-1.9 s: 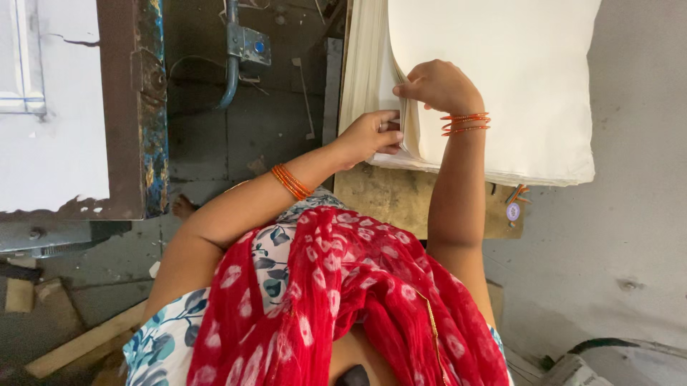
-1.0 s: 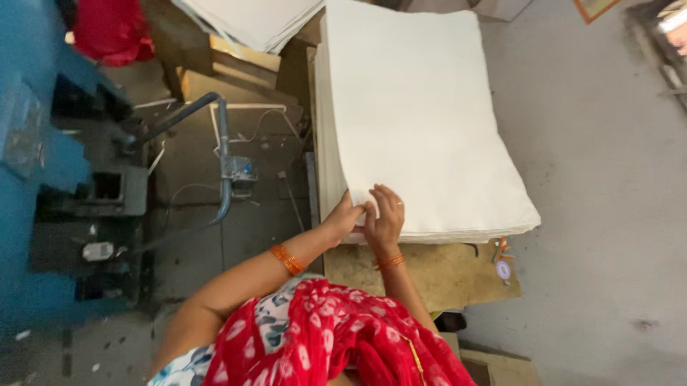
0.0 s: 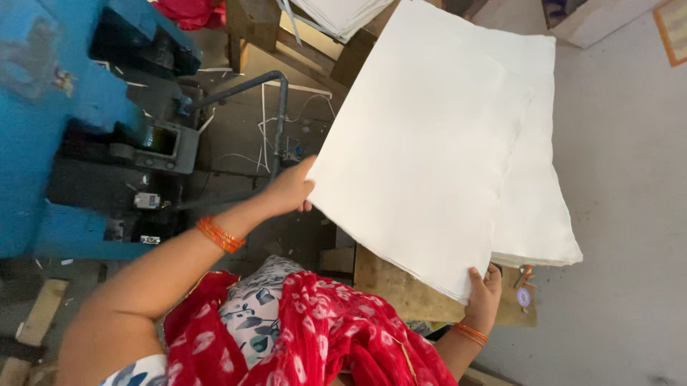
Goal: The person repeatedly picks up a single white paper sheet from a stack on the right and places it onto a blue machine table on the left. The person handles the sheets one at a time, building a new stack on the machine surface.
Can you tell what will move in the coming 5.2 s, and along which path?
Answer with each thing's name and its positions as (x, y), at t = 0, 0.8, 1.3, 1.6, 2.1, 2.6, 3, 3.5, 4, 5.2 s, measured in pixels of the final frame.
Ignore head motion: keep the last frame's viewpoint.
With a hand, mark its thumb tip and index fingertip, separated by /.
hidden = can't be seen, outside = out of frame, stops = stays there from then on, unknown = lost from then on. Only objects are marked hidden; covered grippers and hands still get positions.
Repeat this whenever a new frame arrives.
white paper sheet: (424, 150) (147, 29) (124, 56) (128, 49) (108, 39) (108, 39) (108, 39) (108, 39) (108, 39) hidden
white paper sheet: (537, 161) (537, 161) (537, 161) (537, 161) (506, 122) (490, 199) (486, 204) (471, 160) (416, 132) (175, 31)
left hand: (310, 181)/(322, 157) outside outside outside outside (57, 191)/(52, 176) (307, 206)/(314, 192) (409, 212)/(412, 204) (318, 198)/(325, 187) (7, 108)/outside
right hand: (473, 270)/(482, 261) (257, 144)/(264, 127) (228, 163)/(241, 138) (265, 170)/(268, 156) (437, 172)/(455, 176) (422, 182)/(429, 183) (411, 179)/(417, 182) (391, 175)/(405, 173) (502, 240)/(512, 242) (273, 127)/(275, 114)

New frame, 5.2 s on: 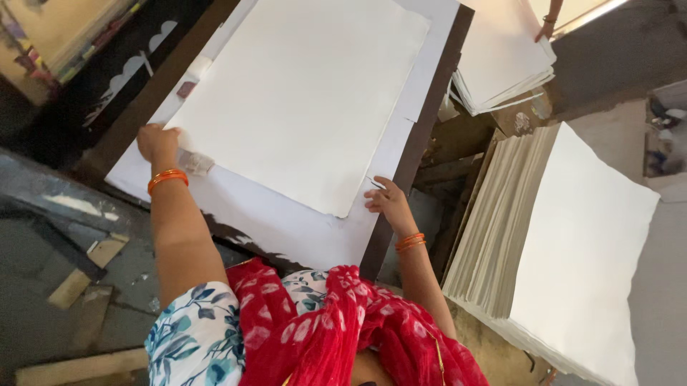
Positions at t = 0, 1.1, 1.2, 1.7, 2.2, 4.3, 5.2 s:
white paper sheet: (306, 96) hidden hidden hidden (265, 145) hidden hidden
white paper sheet: (582, 252) (604, 327) (610, 327) (615, 307) (584, 243) hidden hidden
white paper sheet: hidden hidden hidden hidden hidden (588, 321) (593, 246)
left hand: (179, 133)/(163, 135) (301, 226)/(298, 198) (342, 243)/(345, 219) (474, 305)/(480, 299) (466, 292)/(474, 279) unknown
right hand: (373, 192)/(374, 181) (503, 281)/(510, 284) (501, 280)/(507, 283) (500, 271)/(502, 280) (543, 312)/(549, 308) (506, 284)/(514, 287) (548, 296)/(549, 288)

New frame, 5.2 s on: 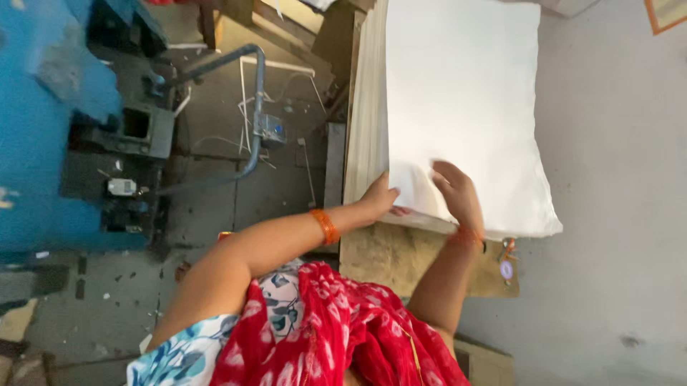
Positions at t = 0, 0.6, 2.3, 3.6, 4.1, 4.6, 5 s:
white paper sheet: (464, 113) (356, 96) hidden hidden hidden hidden hidden
white paper sheet: hidden (508, 114) (468, 178) (462, 154) (457, 142) (458, 140) (454, 132)
left hand: (393, 189)/(397, 172) (227, 125)/(232, 99) unknown
right hand: (433, 177)/(436, 169) (432, 196)/(440, 182) (392, 168)/(401, 163) (373, 169)/(394, 168) (383, 157)/(391, 158) stops

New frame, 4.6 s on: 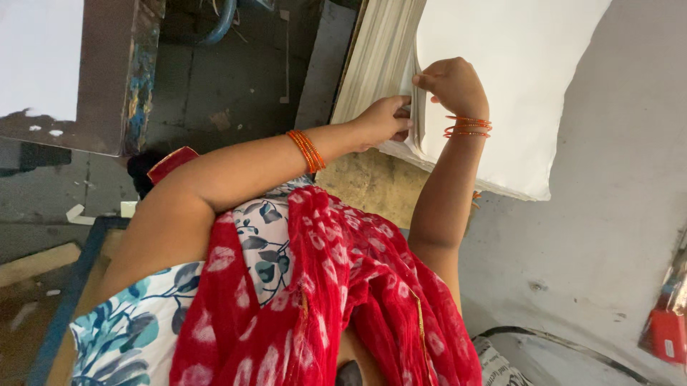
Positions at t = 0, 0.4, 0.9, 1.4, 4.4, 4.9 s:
white paper sheet: (502, 86) (504, 76) (501, 80) (488, 59) hidden hidden
left hand: (411, 121)/(416, 100) (407, 120)/(406, 85) (410, 111)/(415, 107) (403, 111)/(405, 92) outside (405, 106)/(410, 94)
right hand: (417, 78)/(422, 80) (417, 75)/(422, 78) (413, 76)/(419, 80) (415, 70)/(414, 72) (428, 73)/(434, 80) (420, 58)/(427, 68)

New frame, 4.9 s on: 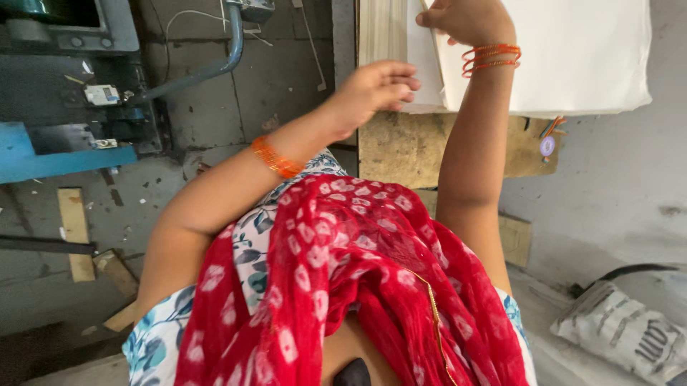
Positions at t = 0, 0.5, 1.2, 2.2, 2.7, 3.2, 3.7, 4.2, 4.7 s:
white paper sheet: (547, 51) (542, 20) outside outside outside hidden hidden hidden hidden
white paper sheet: hidden hidden outside outside outside (572, 36) (556, 18) outside outside
left hand: (403, 91)/(412, 72) (426, 65)/(426, 50) (233, 17)/outside outside unknown
right hand: (420, 21)/(435, 27) (394, 26)/(425, 8) (483, 135)/(494, 119) outside (466, 43)/(482, 29) (460, 15)/(467, 11) (439, 10)/(447, 7) (493, 10)/outside (451, 102)/(460, 84)

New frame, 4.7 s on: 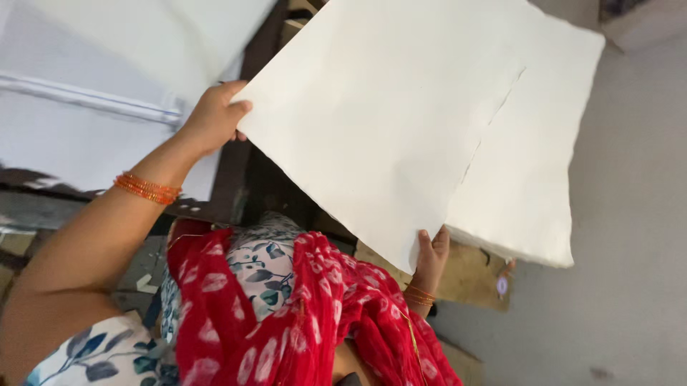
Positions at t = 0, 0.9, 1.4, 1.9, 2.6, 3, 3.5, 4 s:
white paper sheet: (386, 107) (166, 11) hidden hidden hidden hidden (147, 75) hidden
white paper sheet: (526, 161) (526, 161) (514, 185) (501, 213) (486, 187) (489, 182) (440, 152) (295, 29)
left hand: (250, 106)/(258, 95) outside unknown
right hand: (424, 230)/(432, 219) (325, 98)/(324, 90) (451, 194)/(468, 192) (435, 188)/(444, 190) (407, 170)/(427, 179) (413, 168)/(424, 176) (481, 246)/(497, 245) (386, 147)/(400, 128)

